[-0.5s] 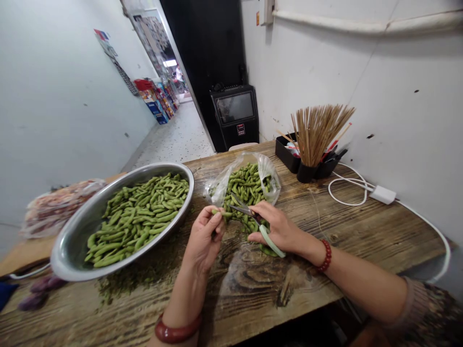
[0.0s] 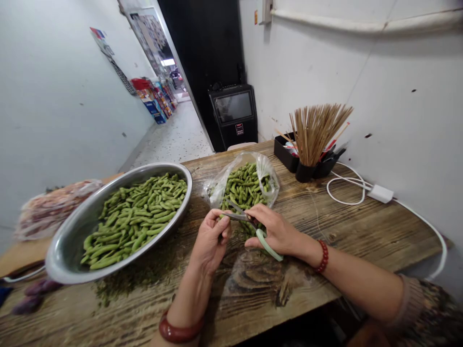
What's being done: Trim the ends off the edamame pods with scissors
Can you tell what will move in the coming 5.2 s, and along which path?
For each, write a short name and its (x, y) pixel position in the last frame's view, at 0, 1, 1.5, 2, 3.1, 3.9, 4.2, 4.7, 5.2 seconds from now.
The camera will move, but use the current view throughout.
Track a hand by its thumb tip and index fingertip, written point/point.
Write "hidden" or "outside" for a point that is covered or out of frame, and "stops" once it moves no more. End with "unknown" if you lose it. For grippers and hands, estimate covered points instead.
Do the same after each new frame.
scissors with pale green handles: (252, 227) (257, 225) (264, 210) (262, 211) (256, 225) (255, 227) (254, 225) (258, 223) (253, 226)
handful of green edamame pods: (220, 220) (221, 221) (245, 235) hidden (218, 221) (224, 223) (225, 221) (218, 218) (218, 220)
left hand: (231, 218)/(225, 216) (223, 213)/(222, 211) (260, 236)/(262, 238) (259, 242)/(260, 242) (234, 220)/(228, 218) (240, 223)/(236, 221) (240, 221)/(235, 217) (227, 213)/(222, 214) (233, 217)/(227, 216)
right hand: (246, 247)/(243, 217) (248, 237)/(245, 216) (252, 220)/(252, 201) (251, 222)/(250, 203) (248, 245)/(243, 215) (247, 245)/(244, 223) (247, 241)/(244, 222) (248, 240)/(245, 211) (247, 247)/(241, 216)

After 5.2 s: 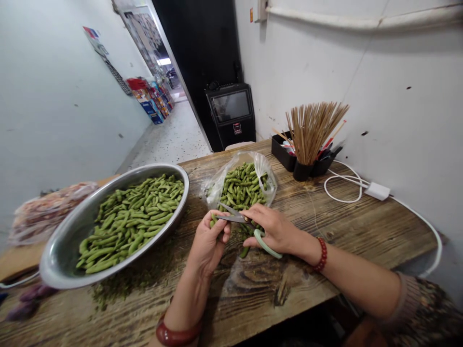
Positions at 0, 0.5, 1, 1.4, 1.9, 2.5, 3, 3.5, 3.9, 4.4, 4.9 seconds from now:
scissors with pale green handles: (250, 227) (251, 227) (251, 226) (251, 226) (259, 212) (258, 212) (255, 226) (253, 228) (257, 218) (252, 227) (253, 227)
handful of green edamame pods: (215, 221) (214, 221) (213, 223) (214, 220) (226, 230) (231, 233) (217, 223) stops
left hand: (230, 217)/(224, 217) (230, 217)/(224, 219) (229, 217)/(224, 218) (228, 217)/(224, 217) (241, 228)/(240, 231) (245, 236)/(244, 238) (232, 221)/(232, 219) (235, 225)/(234, 223) (226, 218)/(221, 217) (228, 218)/(223, 217) (230, 220)/(226, 217)
right hand: (245, 247)/(239, 216) (246, 243)/(241, 220) (246, 246)/(240, 220) (247, 242)/(240, 219) (250, 224)/(248, 204) (249, 224)/(246, 205) (248, 245)/(241, 214) (248, 247)/(241, 222) (248, 235)/(244, 212) (246, 247)/(240, 215) (248, 244)/(240, 218)

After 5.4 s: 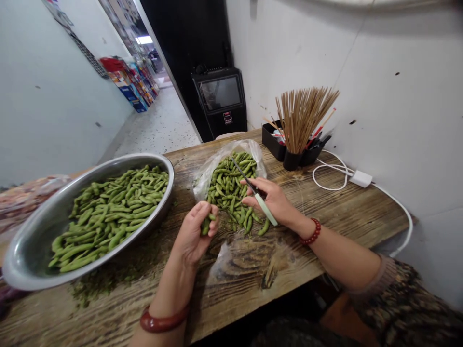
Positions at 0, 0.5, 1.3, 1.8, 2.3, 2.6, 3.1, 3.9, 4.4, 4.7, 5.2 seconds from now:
scissors with pale green handles: (254, 191) (249, 195) (245, 208) (242, 215) (244, 209) (242, 213) (240, 215) (242, 212) (249, 201) (259, 189) (258, 188)
handful of green edamame pods: (207, 223) (206, 220) (204, 216) (207, 216) (202, 215) (198, 218) (202, 219) (204, 221) hidden hidden hidden
left hand: (213, 205)/(209, 212) (242, 219)/(244, 214) (219, 208)/(215, 205) (224, 211)/(221, 211) (220, 209)/(214, 209) (212, 207)/(207, 206) (218, 209)/(211, 211) (212, 208)/(212, 207) (144, 180)/(139, 182) (183, 192)/(179, 186) (243, 218)/(243, 215)
right hand: (242, 201)/(240, 184) (239, 205)/(237, 187) (236, 225)/(232, 199) (236, 232)/(230, 208) (236, 224)/(233, 207) (236, 231)/(230, 204) (235, 235)/(229, 207) (234, 227)/(231, 207) (238, 212)/(236, 193) (244, 195)/(243, 180) (245, 193)/(243, 178)

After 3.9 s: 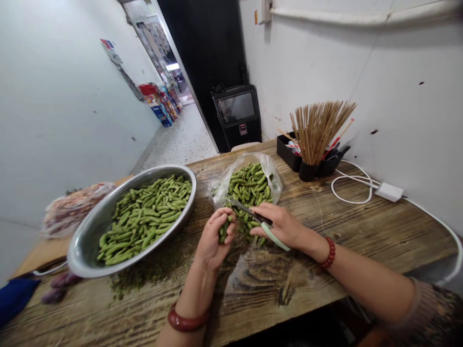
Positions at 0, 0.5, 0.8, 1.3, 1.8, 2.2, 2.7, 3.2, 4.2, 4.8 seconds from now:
scissors with pale green handles: (260, 221) (266, 210) (276, 199) (275, 198) (274, 198) (266, 210) (262, 220) stops
handful of green edamame pods: hidden hidden hidden hidden (242, 222) (241, 212) (234, 214) stops
left hand: (232, 215)/(231, 215) (176, 188)/(172, 189) (207, 200)/(204, 194) (260, 227)/(259, 224) (255, 223)/(253, 223) (248, 216)/(246, 211) (245, 215)/(247, 214) (244, 215)/(246, 216) (246, 215)/(245, 211) (241, 214)/(239, 210)
right hand: (252, 235)/(249, 215) (256, 220)/(254, 202) (262, 204)/(261, 190) (262, 203)/(261, 188) (262, 203)/(261, 189) (257, 223)/(253, 202) (257, 239)/(249, 211) (258, 233)/(252, 216) (256, 235)/(249, 210) (255, 235)/(249, 210)

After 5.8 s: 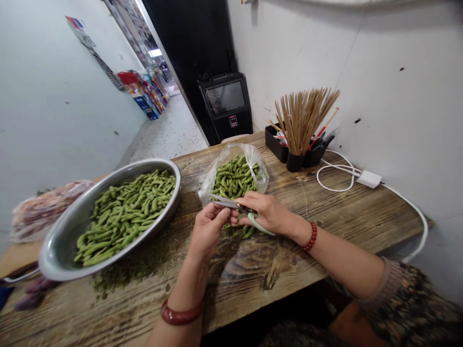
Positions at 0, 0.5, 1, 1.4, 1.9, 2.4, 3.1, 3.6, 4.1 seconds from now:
scissors with pale green handles: (244, 211) (249, 199) (248, 200) (247, 207) (244, 213) (244, 210) (243, 212) (246, 203) (250, 197)
left hand: (230, 209)/(231, 207) (238, 224)/(238, 222) (230, 212)/(226, 213) (228, 210)/(226, 207) (228, 211)/(227, 208) (224, 208)/(223, 206) (218, 205)/(214, 205) (214, 202)/(213, 202) (249, 222)/(246, 221)
right hand: (240, 223)/(233, 206) (241, 210)/(240, 193) (240, 213)/(238, 195) (240, 223)/(234, 199) (239, 231)/(232, 205) (239, 225)/(234, 204) (237, 231)/(233, 204) (238, 217)/(237, 198) (240, 208)/(239, 191)

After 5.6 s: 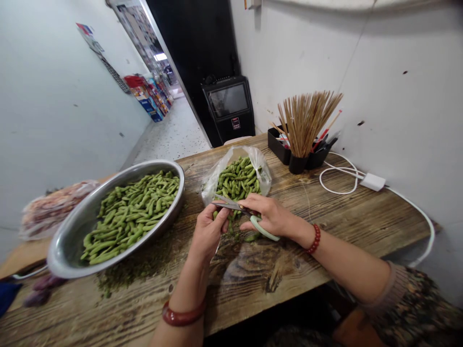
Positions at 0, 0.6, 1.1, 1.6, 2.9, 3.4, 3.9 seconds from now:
scissors with pale green handles: (247, 214) (248, 210) (248, 210) (248, 212) (252, 201) stops
handful of green edamame pods: (216, 213) (217, 209) (213, 205) (216, 208) (229, 221) (237, 230) (220, 215)
left hand: (230, 208)/(230, 207) (226, 206)/(226, 205) (218, 205)/(213, 205) (224, 206)/(219, 205) (244, 221)/(241, 220) (247, 236)/(251, 232) (235, 217)/(230, 214)
right hand: (242, 231)/(236, 207) (242, 225)/(238, 205) (240, 229)/(238, 203) (241, 230)/(237, 206) (242, 213)/(241, 195) stops

